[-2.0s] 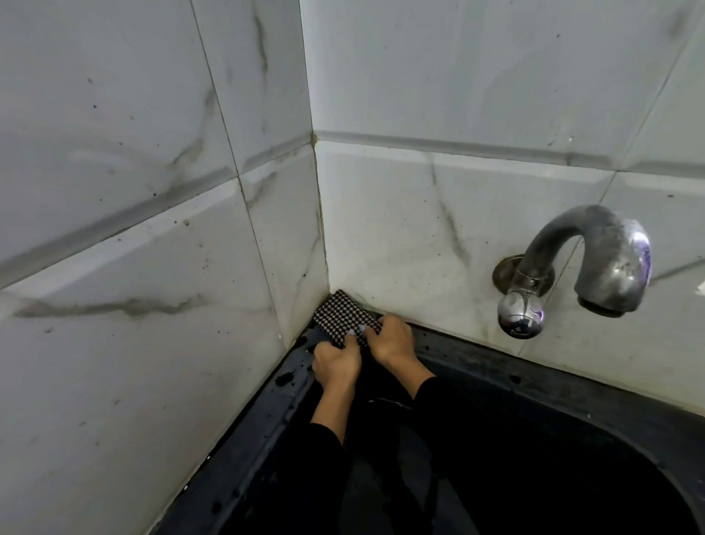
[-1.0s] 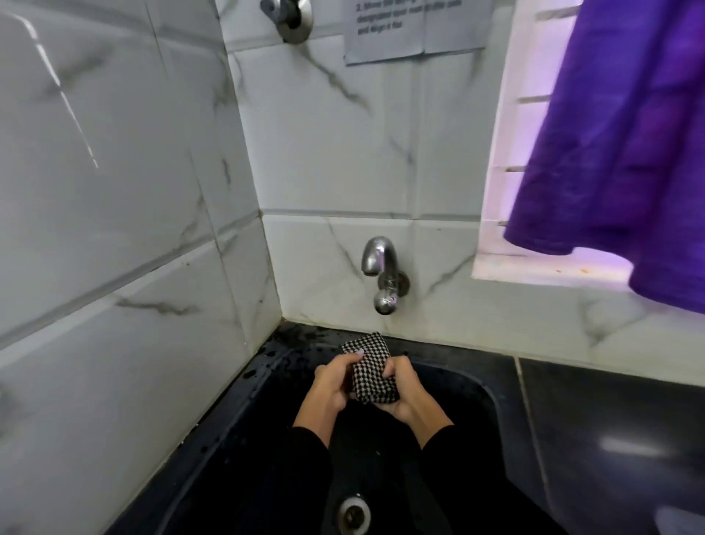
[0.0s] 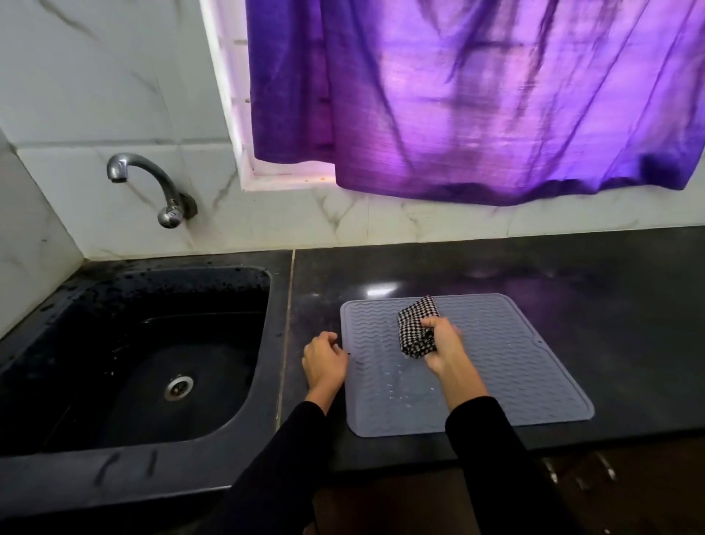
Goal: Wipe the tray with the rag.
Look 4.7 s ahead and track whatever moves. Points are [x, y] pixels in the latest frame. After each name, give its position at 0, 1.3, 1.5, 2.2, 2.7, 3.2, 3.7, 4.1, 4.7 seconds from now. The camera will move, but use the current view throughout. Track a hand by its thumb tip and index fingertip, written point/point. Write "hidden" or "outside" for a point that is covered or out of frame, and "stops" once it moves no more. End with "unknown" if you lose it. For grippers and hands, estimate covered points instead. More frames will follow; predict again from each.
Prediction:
black-and-white checkered rag: [416, 328] [387, 317] [386, 313] [406, 307] [415, 306] [420, 307] [430, 305] [437, 303] [442, 301]
left hand: [333, 346]/[335, 336] [350, 334]/[344, 312] [350, 334]/[344, 311] [349, 333]/[346, 312] [349, 332]/[346, 312] [350, 334]/[345, 311] [350, 337]/[343, 314] [352, 320]/[341, 307] [347, 314]/[339, 299]
right hand: [419, 326]/[417, 320] [375, 339]/[386, 310] [383, 327]/[384, 309] [396, 319]/[404, 301] [415, 317]/[414, 303] [427, 307]/[417, 300] [420, 320]/[429, 300] [437, 300]/[436, 295] [435, 313]/[437, 296]

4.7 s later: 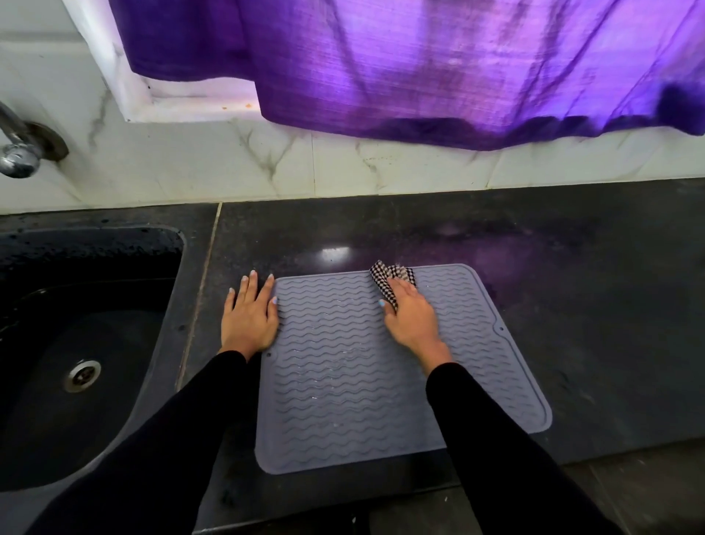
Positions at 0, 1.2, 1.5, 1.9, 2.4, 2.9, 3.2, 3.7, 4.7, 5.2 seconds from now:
black-and-white checkered rag: [393, 283] [460, 262] [431, 283] [492, 261] [455, 285] [506, 287] [471, 309] [448, 312] [396, 324] [394, 300]
left hand: [272, 299]/[268, 276] [271, 300]/[267, 280] [271, 301]/[267, 279] [271, 304]/[267, 282] [273, 313]/[269, 288] [269, 341]/[270, 311] [268, 339]/[269, 311] [269, 336]/[271, 311] [270, 341]/[271, 315] [268, 343]/[267, 315]
right hand: [384, 299]/[390, 275] [463, 275]/[462, 260] [420, 300]/[430, 277] [496, 266]/[487, 257] [454, 297]/[459, 280] [504, 296]/[508, 288] [464, 327]/[471, 304] [449, 327]/[454, 307] [377, 342]/[399, 322] [388, 306]/[392, 305]

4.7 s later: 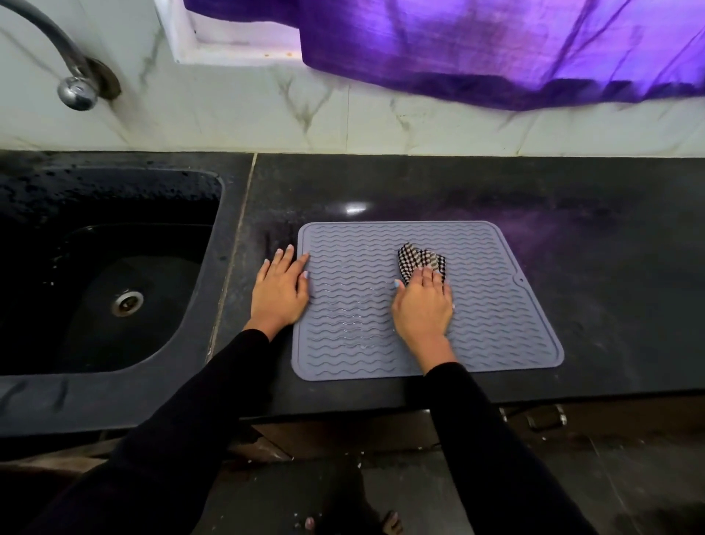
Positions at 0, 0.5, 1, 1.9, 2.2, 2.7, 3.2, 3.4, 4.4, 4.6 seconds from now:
black-and-white checkered rag: [422, 267] [423, 239] [391, 273] [385, 270] [363, 291] [385, 290] [354, 295] [356, 290] [369, 281] [353, 314]
left hand: [304, 272]/[303, 253] [303, 274]/[301, 252] [302, 271]/[301, 249] [307, 284]/[303, 257] [306, 291]/[294, 261] [300, 289]/[289, 262] [298, 287]/[290, 262] [298, 287]/[289, 262] [307, 290]/[292, 261] [307, 289]/[291, 260]
right hand: [403, 281]/[424, 266] [417, 244]/[420, 246] [382, 291]/[391, 277] [391, 267]/[385, 263] [347, 309]/[362, 295] [386, 280]/[379, 281] [337, 322]/[349, 292] [362, 293]/[355, 292] [366, 303]/[369, 276] [333, 348]/[350, 316]

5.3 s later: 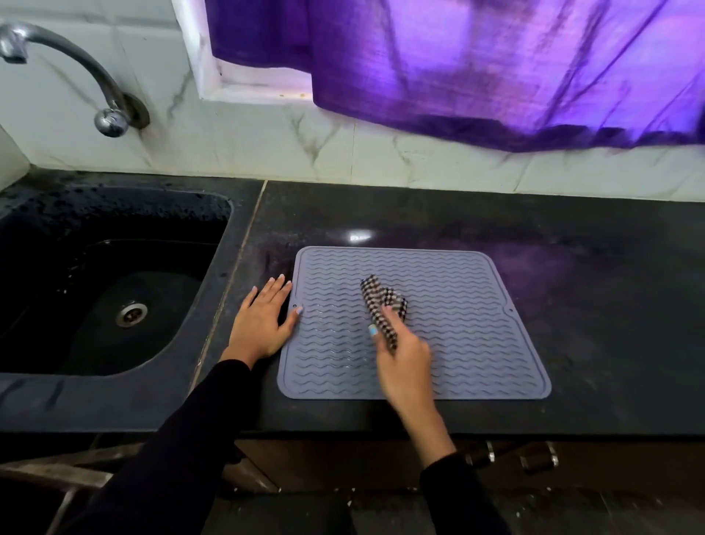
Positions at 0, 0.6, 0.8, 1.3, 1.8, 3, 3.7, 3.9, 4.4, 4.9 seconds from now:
black-and-white checkered rag: [383, 308] [374, 325] [425, 315] [411, 340] [432, 355] [528, 310] [551, 333] [493, 298] [493, 311] [462, 285]
left hand: [298, 307]/[288, 281] [298, 307]/[287, 281] [298, 307]/[287, 280] [299, 308]/[287, 281] [300, 308]/[287, 281] [300, 308]/[286, 283] [300, 308]/[288, 285] [303, 295]/[290, 279] [301, 279]/[291, 260] [299, 278]/[291, 259]
right hand: [373, 328]/[381, 303] [377, 333]/[374, 320] [425, 332]/[426, 308] [427, 360]/[410, 345] [418, 376]/[423, 346] [537, 330]/[530, 312] [555, 343]/[554, 330] [499, 320]/[498, 297] [501, 309]/[499, 303] [454, 301]/[462, 280]

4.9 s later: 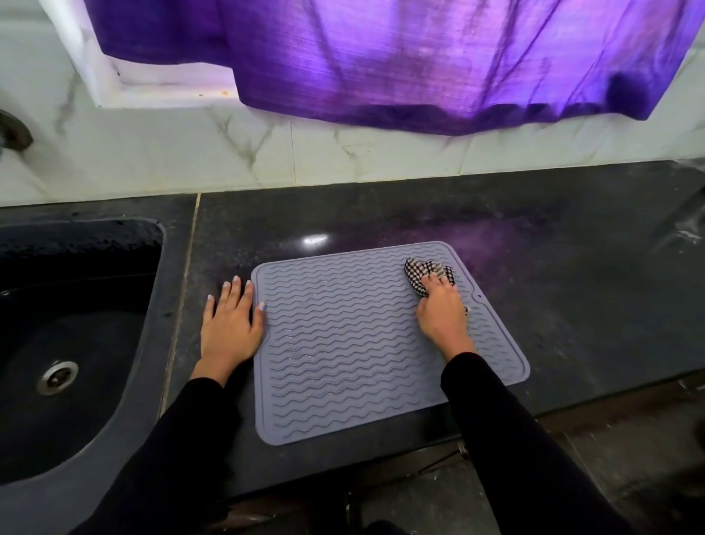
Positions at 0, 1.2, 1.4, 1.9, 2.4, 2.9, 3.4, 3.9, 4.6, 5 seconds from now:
black-and-white checkered rag: [431, 280] [432, 265] [439, 248] [432, 257] [370, 262] [346, 258] [342, 276] [354, 284] [404, 267] [404, 267]
left hand: [259, 304]/[245, 282] [261, 302]/[246, 283] [262, 302]/[245, 284] [261, 301]/[245, 283] [259, 301]/[250, 276] [257, 302]/[251, 279] [257, 302]/[252, 278] [257, 302]/[252, 280] [343, 293]/[347, 289] [342, 290]/[341, 288]
right hand: [426, 298]/[429, 275] [423, 263]/[439, 261] [439, 257]/[440, 250] [427, 271]/[426, 253] [358, 284]/[362, 256] [348, 273]/[343, 251] [352, 278]/[332, 259] [368, 292]/[344, 281] [409, 301]/[403, 267] [411, 297]/[403, 264]

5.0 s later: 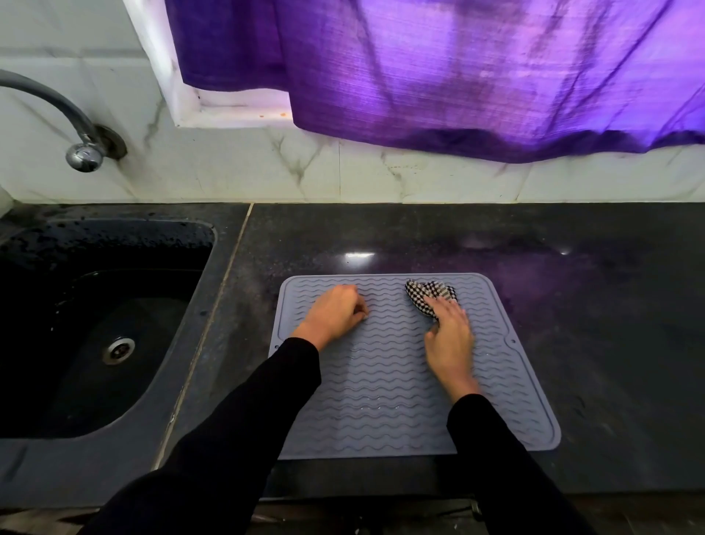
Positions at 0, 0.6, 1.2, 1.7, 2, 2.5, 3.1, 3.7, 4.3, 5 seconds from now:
black-and-white checkered rag: [432, 298] [432, 298] [432, 299] [430, 298] [431, 298] [433, 296] [433, 297] [436, 295] [339, 308] [307, 339]
left hand: [364, 313]/[364, 311] [307, 290]/[305, 299] [360, 317]/[365, 306] [360, 311]/[356, 301] [336, 288]/[326, 297] [338, 310]/[337, 304] [362, 312]/[365, 307] [301, 289]/[299, 296] [281, 316]/[274, 293] [272, 333]/[272, 303]
right hand: [435, 331]/[431, 294] [438, 329]/[431, 294] [440, 328]/[433, 293] [441, 328]/[433, 293] [440, 326]/[432, 293] [438, 325]/[434, 291] [439, 324]/[434, 292] [445, 317]/[442, 286] [352, 328]/[340, 301] [305, 374]/[290, 361]

